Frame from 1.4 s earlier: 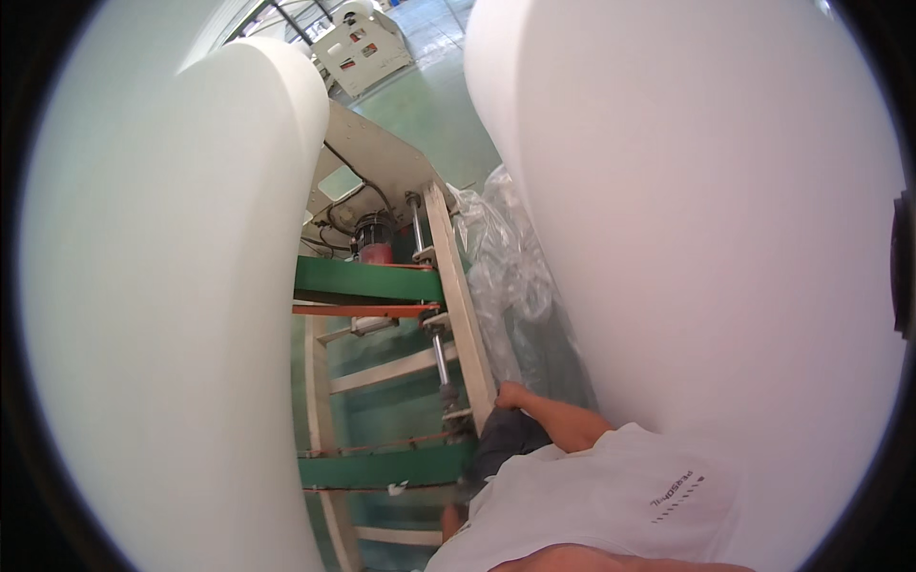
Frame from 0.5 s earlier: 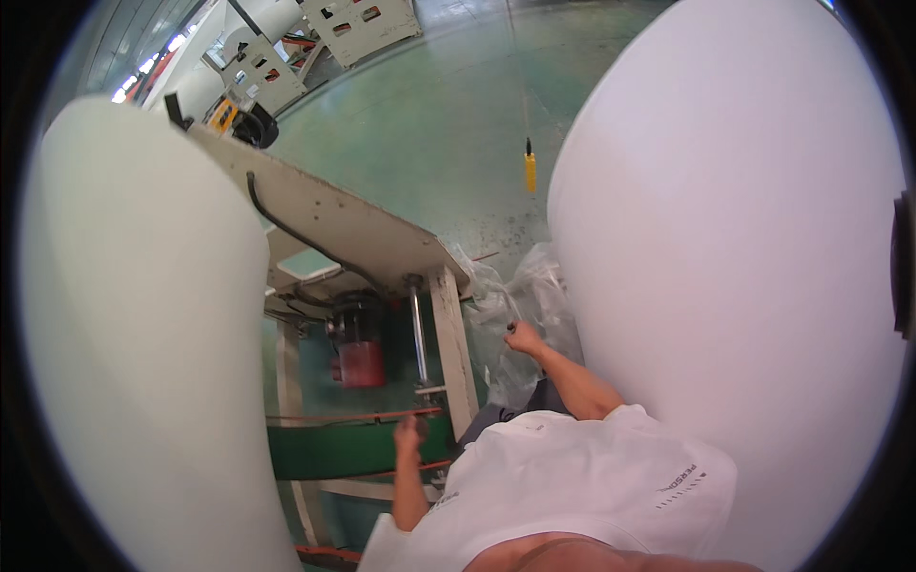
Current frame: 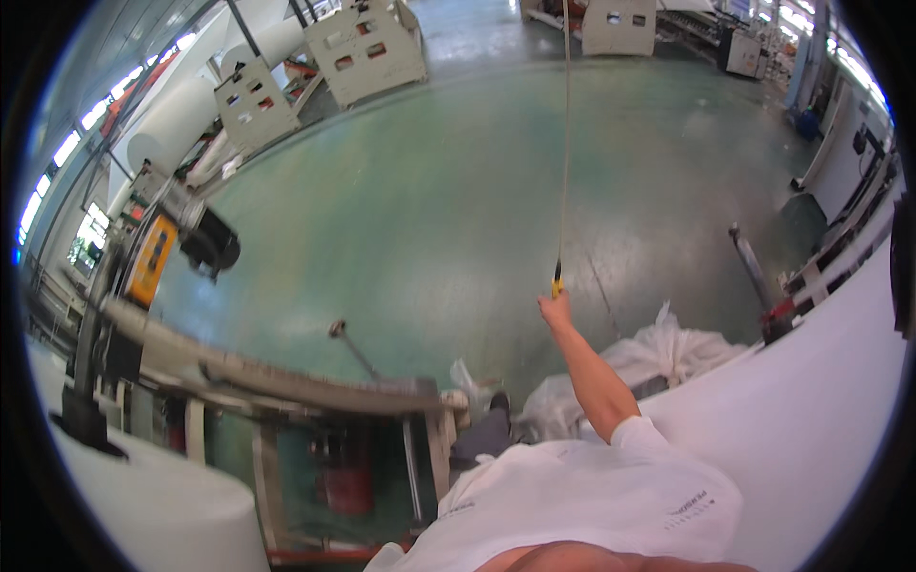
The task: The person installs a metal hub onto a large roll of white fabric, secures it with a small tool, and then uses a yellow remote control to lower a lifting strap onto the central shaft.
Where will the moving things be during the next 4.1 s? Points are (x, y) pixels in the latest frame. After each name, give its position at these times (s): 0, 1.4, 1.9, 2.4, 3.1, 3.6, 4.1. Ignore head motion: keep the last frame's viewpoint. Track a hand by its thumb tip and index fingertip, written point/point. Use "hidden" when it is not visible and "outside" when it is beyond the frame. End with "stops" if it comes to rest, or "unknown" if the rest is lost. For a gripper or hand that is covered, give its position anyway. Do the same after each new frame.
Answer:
yellow pendant remote control: (557, 289) (685, 82) (735, 85) (759, 93) (743, 114) (710, 105) (708, 101)
small dark hand tool: hidden (704, 30) hidden hidden (785, 138) (720, 138) (746, 157)
left hand: (454, 493)/(461, 495) (706, 24)/(705, 32) unknown
right hand: (541, 297)/(559, 284) (702, 116)/(712, 120) (721, 83)/(732, 88) (760, 95)/(763, 102) (737, 141)/(738, 146) (690, 135)/(696, 139) (689, 129)/(694, 135)

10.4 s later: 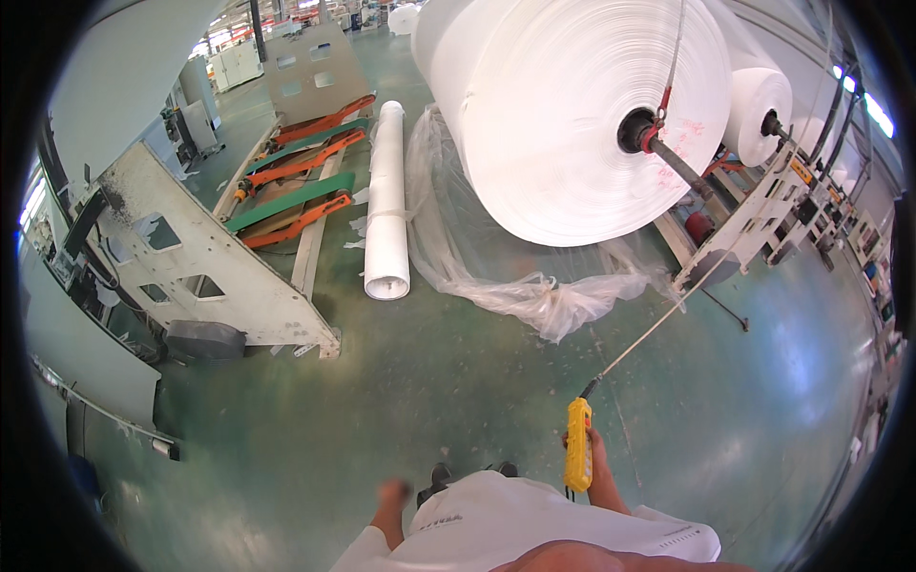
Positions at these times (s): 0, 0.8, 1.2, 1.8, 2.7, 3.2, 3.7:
right hand: (589, 429)/(576, 426) (584, 412)/(570, 415) (582, 411)/(568, 413) (585, 418)/(571, 419) stops

